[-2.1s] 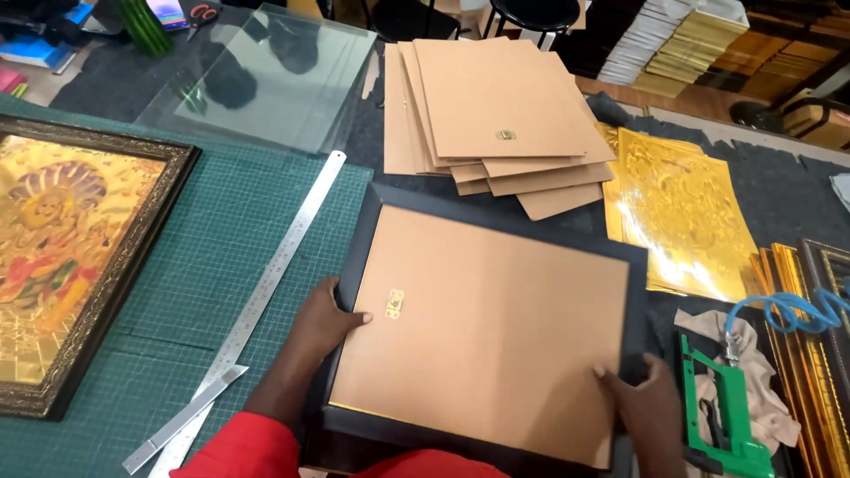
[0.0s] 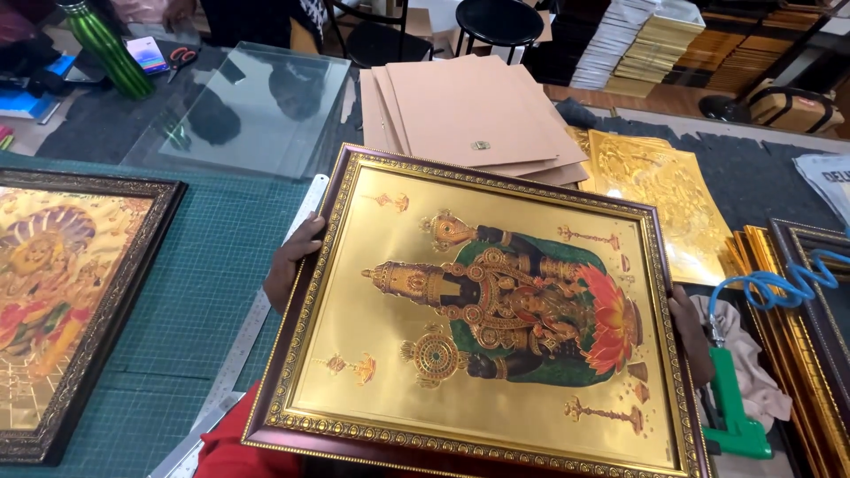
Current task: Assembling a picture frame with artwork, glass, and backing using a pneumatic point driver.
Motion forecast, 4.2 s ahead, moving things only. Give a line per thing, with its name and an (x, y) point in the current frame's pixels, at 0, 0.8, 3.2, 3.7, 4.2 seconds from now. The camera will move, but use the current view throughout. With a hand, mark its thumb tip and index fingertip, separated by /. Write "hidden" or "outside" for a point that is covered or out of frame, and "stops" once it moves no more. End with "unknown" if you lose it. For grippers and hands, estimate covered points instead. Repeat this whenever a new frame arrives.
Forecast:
picture frame with gold deity artwork and brown backing board: (485, 316) (481, 317) (470, 337) stops
green pneumatic point driver with blue coiled hose: (728, 405) (728, 405) (728, 405) (571, 383) (449, 367)
left hand: (327, 262)/(319, 243) (357, 315)/(333, 302) unknown
right hand: (675, 314)/(667, 296) (611, 344)/(647, 350) unknown

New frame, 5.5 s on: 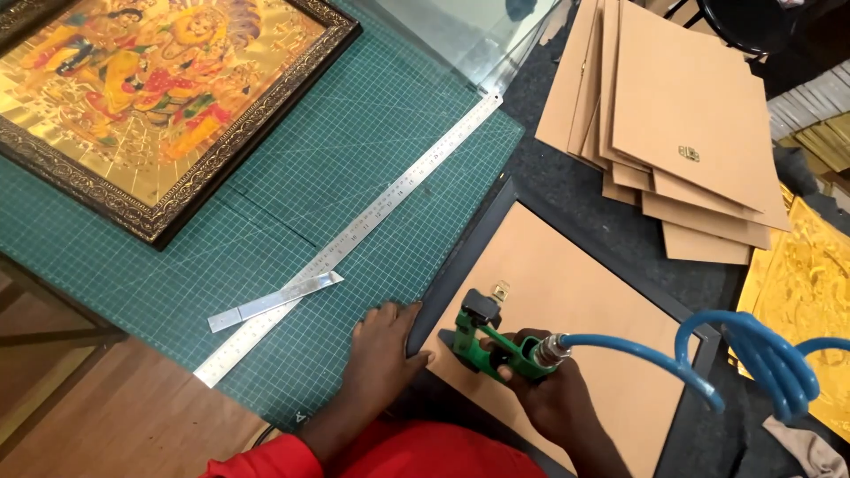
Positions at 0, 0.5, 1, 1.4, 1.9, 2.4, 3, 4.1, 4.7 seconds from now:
green pneumatic point driver with blue coiled hose: (498, 343) (482, 342) (478, 352) (521, 345) (576, 324) (526, 281) (540, 266) (595, 235) (568, 232)
left hand: (432, 359)/(417, 301) (433, 361)/(419, 302) (428, 358)/(421, 300) (429, 360)/(426, 311) (429, 370)/(426, 339) (462, 300)/(448, 246) (467, 305)/(456, 253) (497, 244)/(505, 217) (501, 228)/(519, 197)
right hand: (496, 369)/(494, 345) (484, 369)/(480, 352) (483, 378)/(491, 355) (517, 370)/(512, 353) (573, 338)/(577, 320) (524, 300)/(526, 282) (538, 285)/(537, 270) (590, 252)/(596, 239) (566, 234)/(582, 232)

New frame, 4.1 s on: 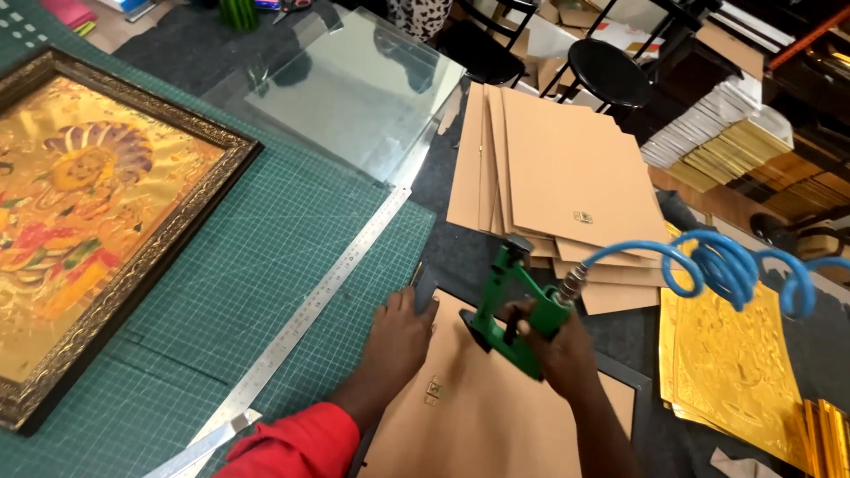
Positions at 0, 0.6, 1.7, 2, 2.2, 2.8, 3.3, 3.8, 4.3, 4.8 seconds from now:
green pneumatic point driver with blue coiled hose: (518, 308) (493, 309) (475, 278) (479, 285) (487, 299) (566, 361) (577, 355) (583, 356) (684, 441) (701, 409)
left hand: (432, 329)/(435, 299) (436, 306)/(447, 273) (435, 306)/(453, 271) (433, 308)/(451, 275) (432, 312)/(453, 285) (445, 307)/(452, 295) (512, 362)/(533, 319) (510, 363)/(532, 336) (533, 359)/(540, 347) (597, 413)/(616, 362)
right hand: (517, 325)/(520, 310) (491, 312)/(507, 306) (470, 283)/(504, 269) (473, 286)/(507, 270) (483, 300)/(518, 286) (556, 366)/(577, 363) (564, 361)/(588, 354) (571, 364)/(601, 356) (667, 443)/(690, 440) (679, 417)/(702, 410)

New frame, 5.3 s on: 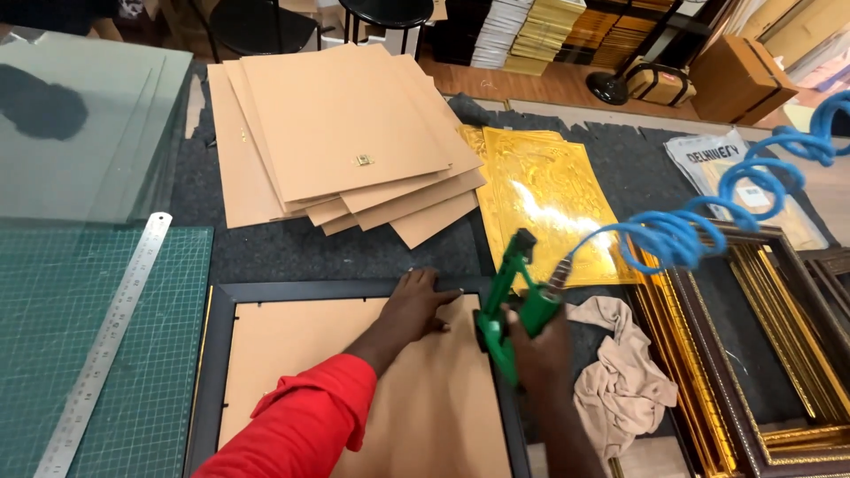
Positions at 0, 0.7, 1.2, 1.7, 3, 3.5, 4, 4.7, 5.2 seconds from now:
picture frame with gold deity artwork and brown backing board: (359, 392) (359, 392) (371, 401) (419, 386) (339, 402) (349, 413) (328, 417) stops
green pneumatic point driver with blue coiled hose: (515, 303) (589, 366) (598, 372) (598, 372) (598, 372) (598, 357) (496, 386) (221, 464) (210, 474)
left hand: (445, 333)/(459, 290) (422, 303)/(429, 282) (368, 286)/(358, 279) (367, 283)/(347, 257) unknown
right hand: (512, 314)/(530, 296) (604, 370)/(616, 360) unknown

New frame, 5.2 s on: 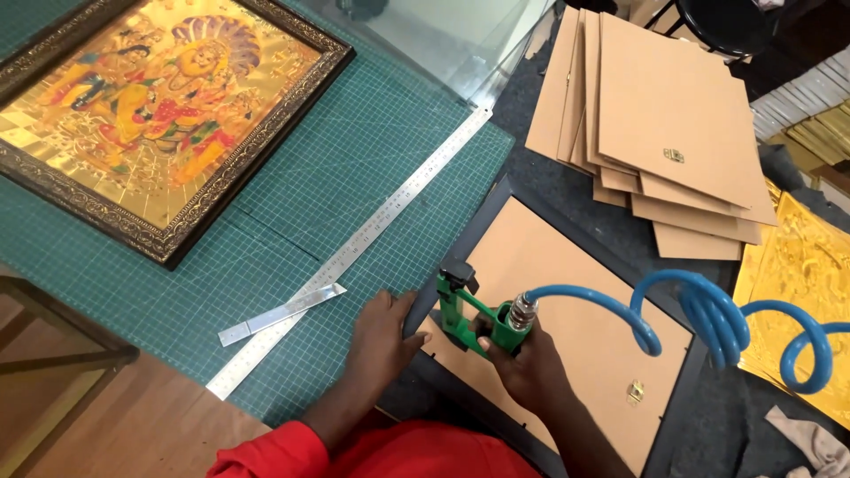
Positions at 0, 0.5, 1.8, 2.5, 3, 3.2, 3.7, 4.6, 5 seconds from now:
green pneumatic point driver with blue coiled hose: (478, 316) (528, 293) (558, 199) (585, 230) (555, 202) (553, 196) (562, 212) (632, 263) (649, 292)
left hand: (428, 340)/(415, 292) (419, 339)/(429, 311) (478, 264)/(476, 233) (494, 238)/(499, 213) (498, 204)/(514, 188) (497, 204)/(512, 191) (496, 210)/(516, 198) (532, 259)/(554, 245) (551, 271)/(583, 256)
right hand: (482, 339)/(492, 316) (525, 320)/(535, 297) (554, 229)/(568, 209) (578, 242)/(602, 226) (544, 212)/(586, 198) (536, 205)/(578, 195) (549, 215)/(591, 210) (613, 272)/(649, 273) (635, 296)/(672, 295)

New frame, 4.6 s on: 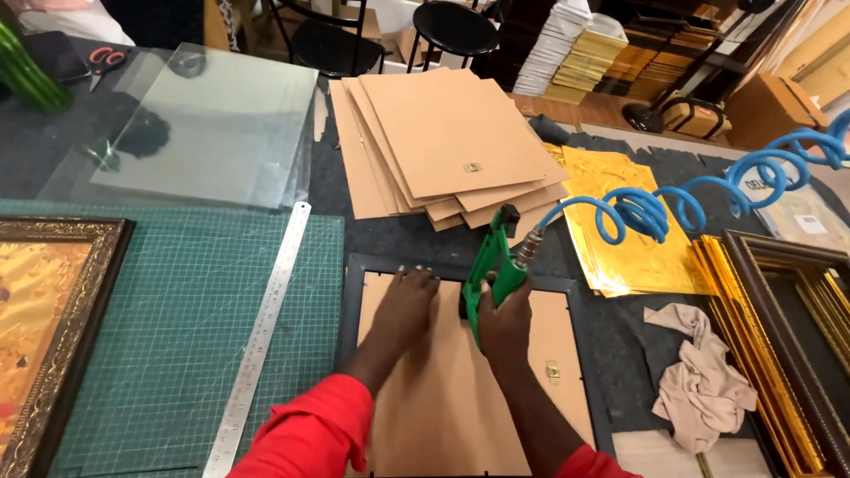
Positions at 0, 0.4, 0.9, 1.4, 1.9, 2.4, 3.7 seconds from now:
picture frame with gold deity artwork and brown backing board: (467, 374) (467, 374) (467, 374) (467, 374) (467, 374) (467, 374) (463, 347)
green pneumatic point driver with blue coiled hose: (493, 272) (518, 287) (596, 286) (606, 280) (708, 381) (704, 390) (687, 385)
left hand: (421, 302)/(433, 280) (443, 304)/(460, 275) (456, 299)/(464, 280) (463, 296)/(463, 280) (543, 318)/(554, 294) (565, 312)/(557, 295) outside/(519, 453)
right hand: (485, 285)/(511, 269) (511, 293)/(536, 276) (583, 301)/(609, 288) (591, 297)/(613, 286) (700, 376)/(695, 357) (710, 381)/(714, 369) (630, 424)/(618, 421)

